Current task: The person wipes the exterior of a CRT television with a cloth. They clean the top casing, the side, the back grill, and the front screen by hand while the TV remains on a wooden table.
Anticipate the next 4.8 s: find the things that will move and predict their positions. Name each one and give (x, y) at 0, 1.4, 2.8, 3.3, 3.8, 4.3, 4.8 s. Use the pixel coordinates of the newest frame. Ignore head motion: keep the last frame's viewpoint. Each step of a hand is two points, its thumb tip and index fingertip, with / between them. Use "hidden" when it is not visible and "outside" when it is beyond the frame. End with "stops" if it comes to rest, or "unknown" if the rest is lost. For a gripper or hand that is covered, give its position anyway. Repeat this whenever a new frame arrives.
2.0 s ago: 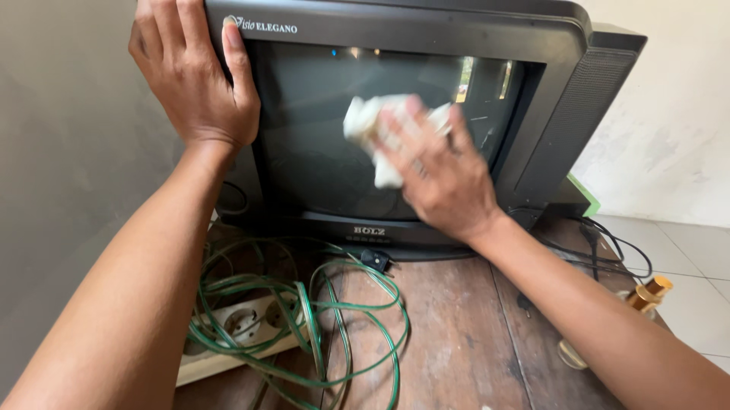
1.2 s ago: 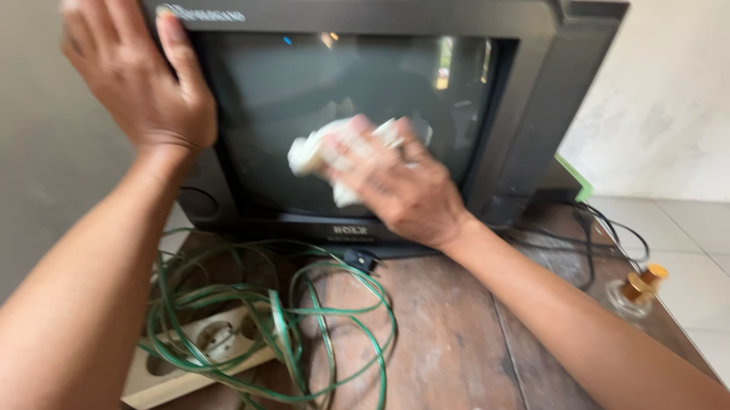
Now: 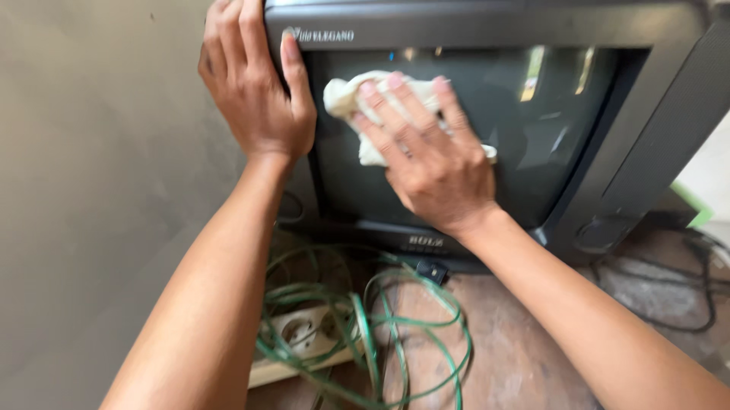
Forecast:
white cloth: (386, 114) (542, 93) hidden hidden (458, 72) (522, 112) (504, 215)
right hand: (396, 146)/(364, 107) (548, 110)/(556, 54) unknown

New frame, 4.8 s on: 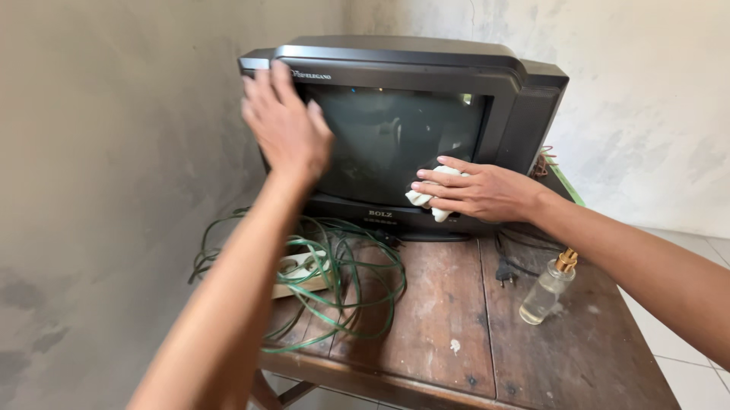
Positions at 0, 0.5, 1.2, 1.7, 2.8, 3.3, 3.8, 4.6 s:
white cloth: (436, 191) (465, 160) (478, 143) (470, 149) (476, 56) (451, 201) (512, 146) (481, 191)
clear spray bottle with gold nozzle: (547, 288) (547, 288) (481, 284) (496, 313) (494, 295) stops
left hand: (316, 104)/(283, 66) (581, 313)/(522, 247) (508, 264)/(477, 263) (506, 267)/(489, 270) (404, 3)/(380, 3) (398, 28)/(374, 47) (406, 44)/(403, 39) (477, 103)/(464, 52)
right hand: (460, 201)/(430, 193) (480, 165)/(465, 159) (494, 149)/(475, 139) (481, 159)/(463, 148) (469, 72)/(494, 46) (458, 216)/(438, 210) (477, 185)/(486, 152) (476, 210)/(460, 193)

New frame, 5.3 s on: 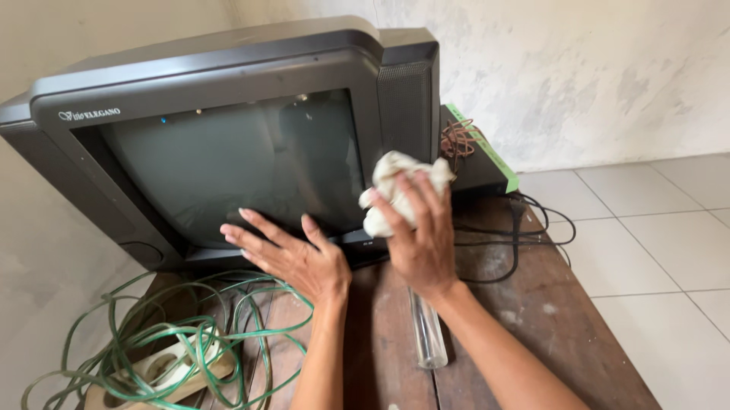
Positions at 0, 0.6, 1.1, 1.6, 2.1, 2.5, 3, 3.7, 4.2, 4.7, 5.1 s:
white cloth: (401, 191) (400, 188) (392, 195) (376, 209) (362, 207) (401, 192) (397, 189) (366, 203) (358, 206) (365, 196) (351, 204)
left hand: (304, 215)/(242, 212) (301, 217)/(244, 214) (310, 218)/(252, 209) (341, 225)/(302, 199) (335, 222)/(297, 195) (330, 220)/(299, 193) (323, 221)/(300, 191) (328, 217)/(301, 192) (330, 221)/(300, 192) (328, 219)/(299, 191) (335, 219)/(299, 195)
right hand: (385, 215)/(374, 193) (387, 210)/(389, 182) (376, 215)/(375, 190) (372, 234)/(354, 213) (356, 232)/(341, 211) (384, 210)/(396, 190) (388, 199)/(394, 187) (365, 223)/(349, 207) (366, 225)/(339, 205) (379, 213)/(347, 196) (360, 224)/(330, 208)

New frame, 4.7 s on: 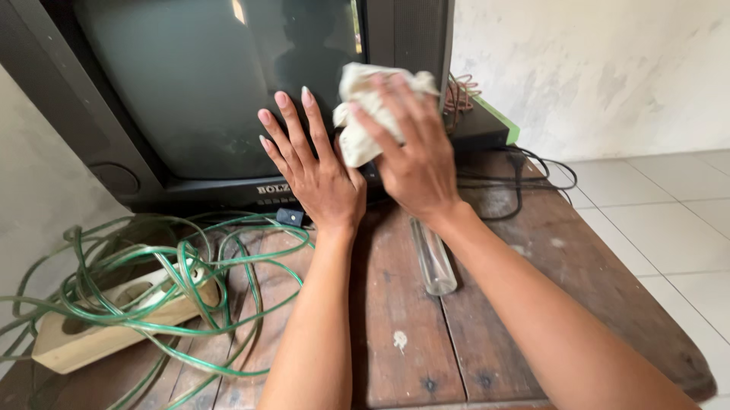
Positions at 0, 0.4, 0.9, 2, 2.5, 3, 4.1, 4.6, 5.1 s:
white cloth: (374, 110) (360, 117) (357, 121) (367, 139) (365, 26) (329, 53) outside outside outside
left hand: (334, 135)/(305, 95) (343, 133)/(304, 94) (340, 131)/(302, 95) (342, 138)/(305, 98) (338, 133)/(307, 94) (339, 135)/(307, 100) (336, 134)/(301, 95) (339, 131)/(303, 90) outside
right hand: (388, 137)/(356, 106) (367, 146)/(338, 116) (358, 152)/(338, 123) (372, 162)/(339, 150) (356, 58)/(327, 16) (333, 84)/(299, 54) outside (342, 19)/outside (340, 16)/outside

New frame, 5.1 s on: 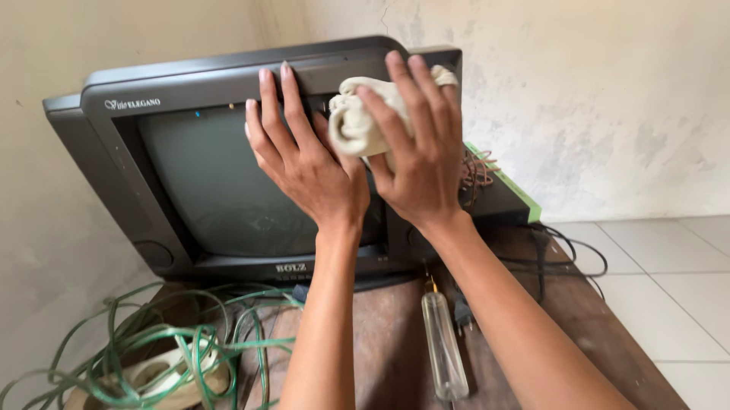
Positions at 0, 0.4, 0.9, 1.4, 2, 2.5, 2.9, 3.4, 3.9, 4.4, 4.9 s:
white cloth: (376, 112) (396, 80) (405, 80) (453, 90) (397, 116) (407, 106) (386, 89) (383, 135) (383, 120) (373, 120) (378, 100)
left hand: (322, 116)/(284, 70) (330, 117)/(292, 72) (327, 118)/(287, 72) (325, 119)/(283, 75) (329, 114)/(285, 66) (346, 93)/(301, 22) (342, 93)/(294, 19) (336, 94)/(287, 21) (324, 115)/(282, 41) (331, 99)/(279, 27) (338, 119)/(285, 33)
right hand: (362, 128)/(364, 90) (391, 86)/(405, 46) (395, 77)/(413, 28) (436, 55)/outside (393, 87)/(423, 20) (403, 77)/(425, 10) (364, 56)/(385, 11) (364, 133)/(372, 40) (318, 111)/(300, 51) (371, 55)/(381, 27) (322, 12)/(370, 17)

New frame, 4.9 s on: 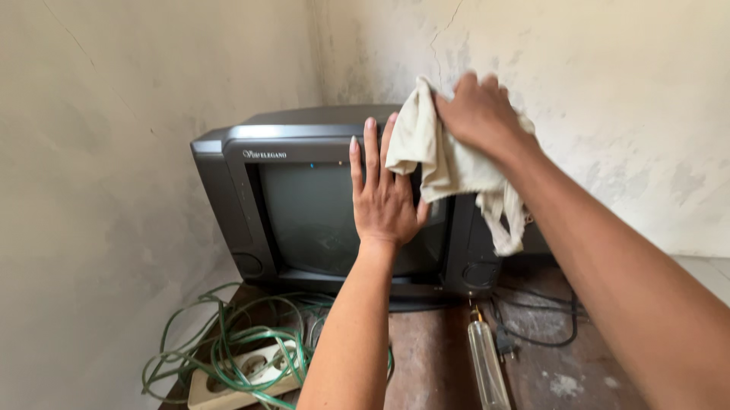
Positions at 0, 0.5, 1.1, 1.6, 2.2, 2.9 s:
white cloth: (456, 159) (508, 119) (528, 90) (478, 118) (484, 133) (466, 151)
right hand: (422, 93)/(455, 91) (533, 22)/(537, 16) (564, 32)/(551, 36) (459, 79)/(451, 74) (481, 112)/(477, 102) (457, 128)/(474, 111)

